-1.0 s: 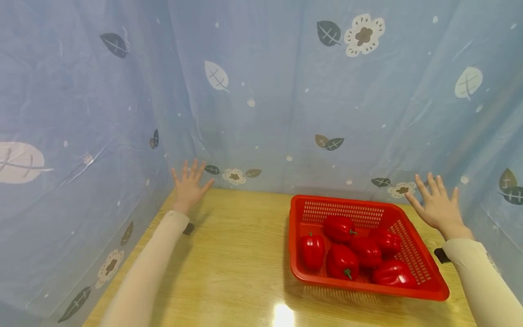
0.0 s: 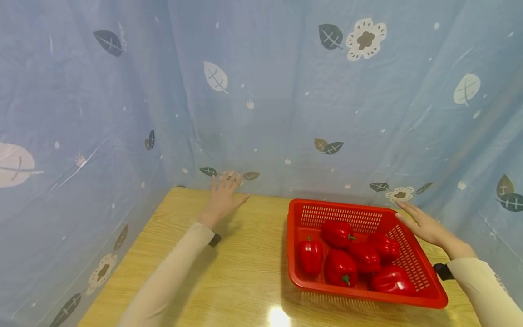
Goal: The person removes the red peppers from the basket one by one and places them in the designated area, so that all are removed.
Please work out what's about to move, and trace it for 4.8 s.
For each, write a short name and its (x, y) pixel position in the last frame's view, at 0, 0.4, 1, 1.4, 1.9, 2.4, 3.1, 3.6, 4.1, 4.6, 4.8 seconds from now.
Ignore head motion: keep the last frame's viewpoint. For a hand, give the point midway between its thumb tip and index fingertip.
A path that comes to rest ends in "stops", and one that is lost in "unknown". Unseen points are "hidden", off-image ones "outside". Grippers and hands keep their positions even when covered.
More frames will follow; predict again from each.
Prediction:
left hand: (247, 186) (263, 190) (288, 199) (299, 206) (315, 217) (323, 233) (325, 243) (324, 251) (322, 255) stops
right hand: (401, 208) (394, 209) (395, 213) (400, 219) (401, 223) stops

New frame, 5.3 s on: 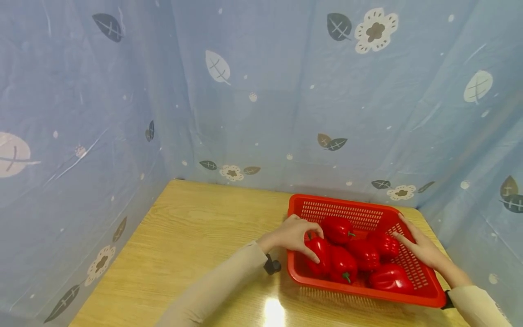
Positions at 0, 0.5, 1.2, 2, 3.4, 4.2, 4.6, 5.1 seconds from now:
red bell pepper: (318, 255) (322, 248) (318, 231) (298, 216) (254, 209) (226, 207) (211, 207) (201, 206)
left hand: (323, 252) (324, 244) (316, 227) (295, 212) (249, 206) (220, 205) (204, 205) (193, 204)

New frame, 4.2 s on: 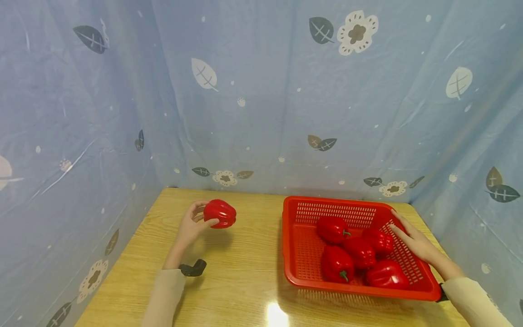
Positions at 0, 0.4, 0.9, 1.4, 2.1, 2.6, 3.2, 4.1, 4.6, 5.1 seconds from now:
red bell pepper: (220, 213) (205, 214) (195, 214) (190, 212) (186, 215) (187, 215) stops
left hand: (214, 212) (198, 212) (187, 212) (183, 210) (179, 214) (180, 215) (180, 215) (180, 213) (188, 208) (199, 208)

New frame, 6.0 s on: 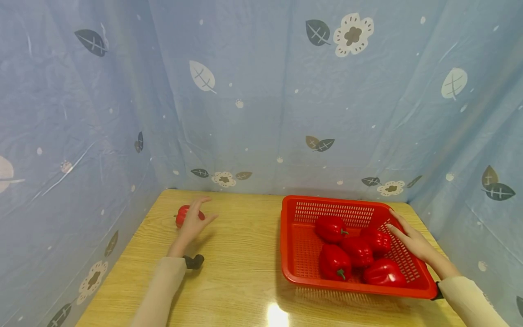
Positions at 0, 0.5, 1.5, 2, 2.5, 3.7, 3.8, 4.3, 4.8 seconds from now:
left hand: (215, 208) (226, 207) (251, 207) (262, 207) (275, 202) (302, 199) (303, 199) (316, 201) (333, 204)

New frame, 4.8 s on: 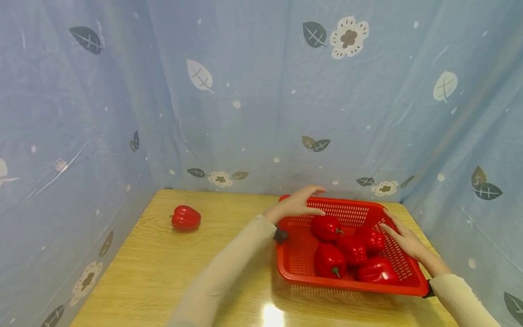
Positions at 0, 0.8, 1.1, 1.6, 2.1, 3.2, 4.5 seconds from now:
red bell pepper: (326, 228) (326, 228) (326, 228) (326, 228) (327, 227) (327, 226) (327, 213)
left hand: (328, 203) (340, 215) (340, 219) (339, 223) (337, 225) (335, 224) (333, 210)

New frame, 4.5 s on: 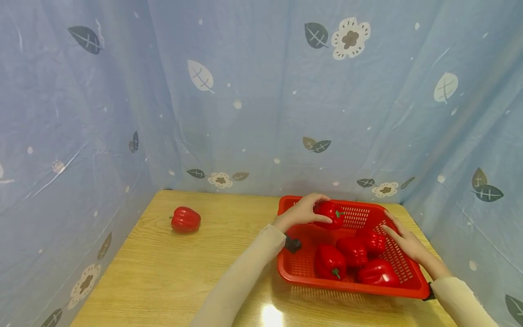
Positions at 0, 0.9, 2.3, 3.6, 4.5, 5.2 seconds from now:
red bell pepper: (328, 214) (324, 204) (299, 201) (278, 204) (263, 207) (249, 212)
left hand: (333, 212) (325, 202) (300, 198) (278, 200) (263, 205) (249, 209)

